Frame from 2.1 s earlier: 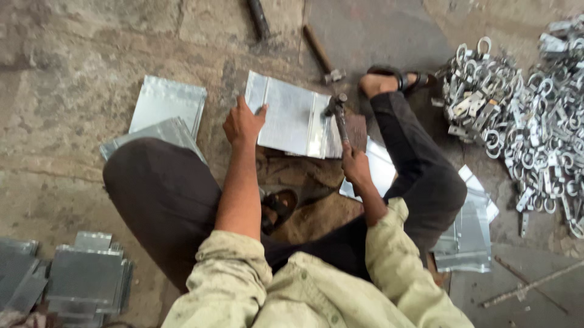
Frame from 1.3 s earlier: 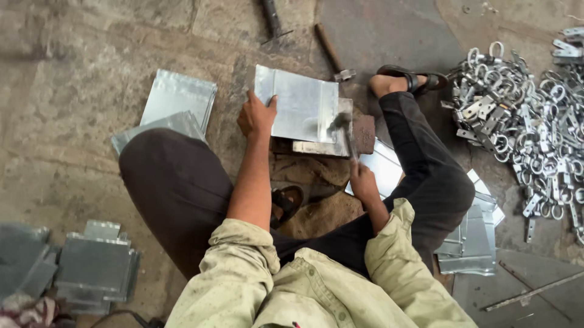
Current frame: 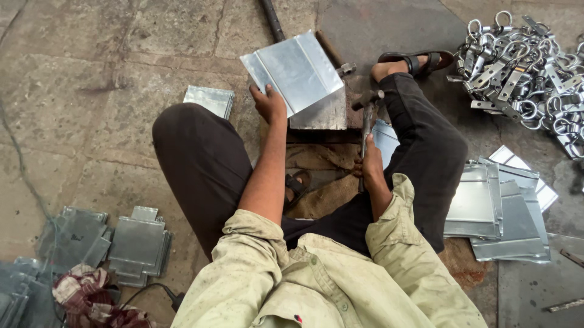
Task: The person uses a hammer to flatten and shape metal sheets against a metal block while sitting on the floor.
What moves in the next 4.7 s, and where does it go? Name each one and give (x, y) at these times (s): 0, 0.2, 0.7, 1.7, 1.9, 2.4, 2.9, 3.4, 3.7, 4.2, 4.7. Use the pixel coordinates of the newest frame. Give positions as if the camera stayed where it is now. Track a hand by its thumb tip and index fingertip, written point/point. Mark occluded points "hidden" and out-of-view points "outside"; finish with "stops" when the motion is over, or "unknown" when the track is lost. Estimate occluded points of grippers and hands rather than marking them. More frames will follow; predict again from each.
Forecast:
shiny ribbed metal sheet: (292, 74) (298, 66) (297, 63) (245, 70) (254, 68) (256, 54) (297, 99) (294, 100) (298, 108) (307, 108) (306, 111)
dark-handled ball-peen hammer: (367, 128) (368, 130) (370, 127) (363, 122) (360, 125) (364, 132) (357, 121) (352, 133) (353, 133) (445, 106) (411, 78)
left hand: (267, 86)/(258, 83) (271, 80)/(263, 77) (269, 75)/(261, 74) (233, 93)/(217, 98) (238, 90)/(222, 89) (235, 75)/(217, 76) (277, 107)/(266, 105) (284, 108)/(261, 101) (284, 113)/(265, 112) (293, 114)/(274, 113) (291, 117)/(271, 115)
right hand: (372, 136)/(361, 152) (373, 136)/(362, 153) (375, 134)/(363, 151) (367, 131)/(358, 146) (361, 132)/(357, 148) (363, 140)/(361, 155) (355, 132)/(353, 146) (351, 143)/(356, 155) (353, 143)/(357, 158) (419, 116)/(400, 105) (402, 108)/(391, 121)

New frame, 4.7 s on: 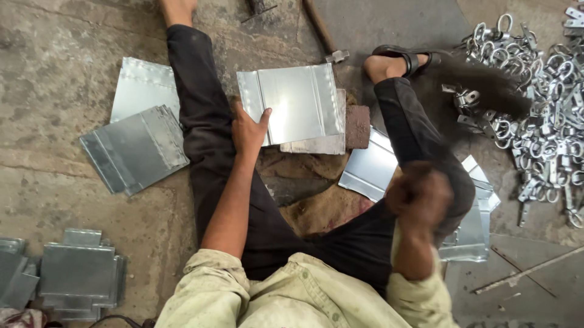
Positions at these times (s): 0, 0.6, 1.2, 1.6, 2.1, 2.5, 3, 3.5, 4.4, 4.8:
shiny ribbed metal sheet: (289, 105) (292, 107) (292, 113) (291, 109) (294, 112) (296, 114) (298, 114) (296, 116) (303, 119) (302, 121)
dark-handled ball-peen hammer: (452, 141) (479, 136) (425, 126) (346, 146) (513, 233) (416, 114) (351, 135) (453, 176) (367, 119) (506, 195)
left hand: (270, 111)/(241, 101) (271, 112)/(242, 99) (273, 117)/(244, 106) (272, 115)/(243, 104) (277, 116)/(241, 101) (278, 115)/(243, 102) (281, 116)/(248, 104) (279, 119)/(244, 107) (283, 121)/(250, 106) (282, 123)/(251, 112)
right hand: (433, 177)/(412, 181) (448, 175)/(428, 181) (415, 164)/(398, 173) (354, 155)/(350, 163) (443, 197)/(425, 177) (407, 154)/(396, 159) (355, 161)/(352, 176) (387, 157)/(374, 159) (374, 151)/(362, 167) (415, 164)/(395, 151)

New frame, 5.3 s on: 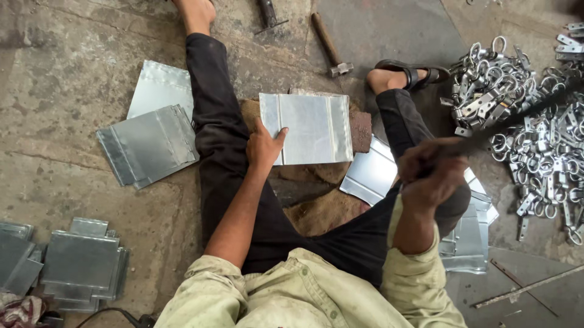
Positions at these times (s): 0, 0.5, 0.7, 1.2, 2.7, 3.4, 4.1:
shiny ribbed metal sheet: (306, 128) (299, 131) (300, 131) (295, 126) (302, 122) (295, 120) (289, 104)
dark-handled ball-peen hammer: (506, 123) (363, 116) (493, 120) (344, 113) (446, 131) (362, 143) (377, 145)
left hand: (287, 130)/(256, 117) (283, 133)/(252, 119) (280, 133)/(250, 118) (279, 129)/(248, 115) (271, 122)/(259, 113) (264, 119)/(252, 113) (267, 136)/(249, 132)
right hand: (451, 162)/(425, 154) (371, 153)/(359, 165) (440, 174)/(410, 162) (351, 144)/(341, 159) (404, 167)/(387, 172) (355, 175)/(348, 179) (370, 173)/(360, 183)

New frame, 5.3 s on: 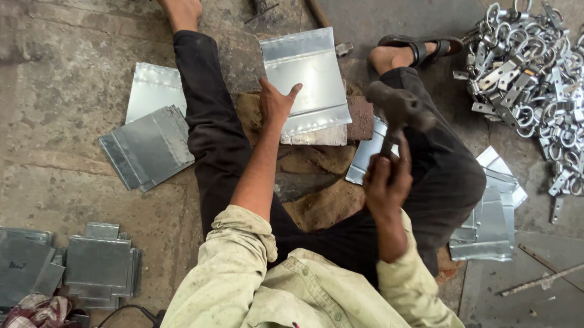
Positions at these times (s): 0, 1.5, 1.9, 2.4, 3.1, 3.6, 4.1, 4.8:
shiny ribbed metal sheet: (306, 82) (310, 84) (310, 84) (308, 84) (302, 88) (297, 94) (302, 89) (299, 96)
dark-handled ball-peen hammer: (391, 138) (348, 146) (337, 151) (324, 146) (354, 150) (359, 142) (366, 139) (350, 138)
left hand: (300, 87)/(265, 78) (304, 87)/(268, 78) (302, 88)/(269, 81) (300, 86)/(268, 79) (285, 90)/(265, 89) (284, 121)/(271, 123) (293, 117)/(276, 108) (275, 102)/(247, 85)
right hand: (381, 161)/(388, 146) (344, 166)/(351, 149) (332, 166)/(340, 148) (327, 162)/(333, 148) (355, 160)/(360, 150) (353, 152)/(365, 138) (357, 153)/(372, 137) (342, 159)/(359, 133)

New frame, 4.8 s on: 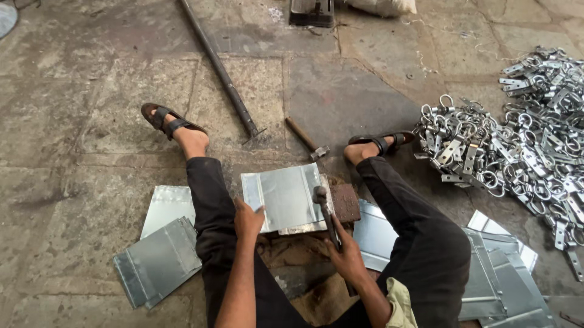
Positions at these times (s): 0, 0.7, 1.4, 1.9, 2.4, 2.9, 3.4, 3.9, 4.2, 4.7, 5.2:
shiny ribbed metal sheet: (283, 198) (285, 198) (284, 190) (285, 188) stops
dark-handled ball-peen hammer: (328, 221) (335, 225) (335, 231) (330, 231) (467, 225) (343, 221) (420, 228) (501, 211) (339, 224) (489, 248) (377, 172)
left hand: (264, 207)/(239, 199) (264, 205)/(249, 199) (267, 199)/(246, 194) stops
right hand: (327, 242)/(334, 215) (335, 239)/(336, 249) (334, 251)/(339, 235) (333, 255)/(336, 255) (446, 255)/(424, 236) (356, 241)/(355, 247) (376, 230)/(371, 227) (493, 233)/(451, 206) (356, 234)/(354, 234) (461, 253)/(428, 227) (379, 230)/(376, 224)

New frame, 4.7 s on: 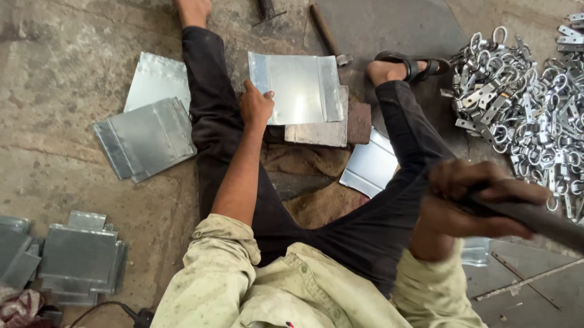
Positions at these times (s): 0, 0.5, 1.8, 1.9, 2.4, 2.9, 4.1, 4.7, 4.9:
shiny ribbed metal sheet: (296, 88) (295, 88) (294, 98) (295, 98) (295, 105) (294, 106) (295, 113) (293, 119) (292, 119)
dark-handled ball-peen hammer: (538, 219) (436, 106) (374, 119) (448, 107) (347, 134) (428, 160) (514, 163) (438, 102) (494, 173)
left hand: (272, 92)/(249, 82) (271, 93)/(248, 85) (271, 100)/(251, 93) (272, 102)/(251, 94) (273, 106)/(251, 95) (271, 111)/(245, 97) (271, 119)/(249, 109) (269, 124)/(249, 115) (269, 125)/(248, 116)
right hand: (505, 215)/(473, 181) (409, 168)/(402, 161) (376, 153)/(364, 164) (426, 157)/(406, 162) (354, 159)/(347, 167) (372, 159)/(365, 157) (485, 187)/(454, 168) (402, 158)/(399, 151) (428, 171)/(416, 153)

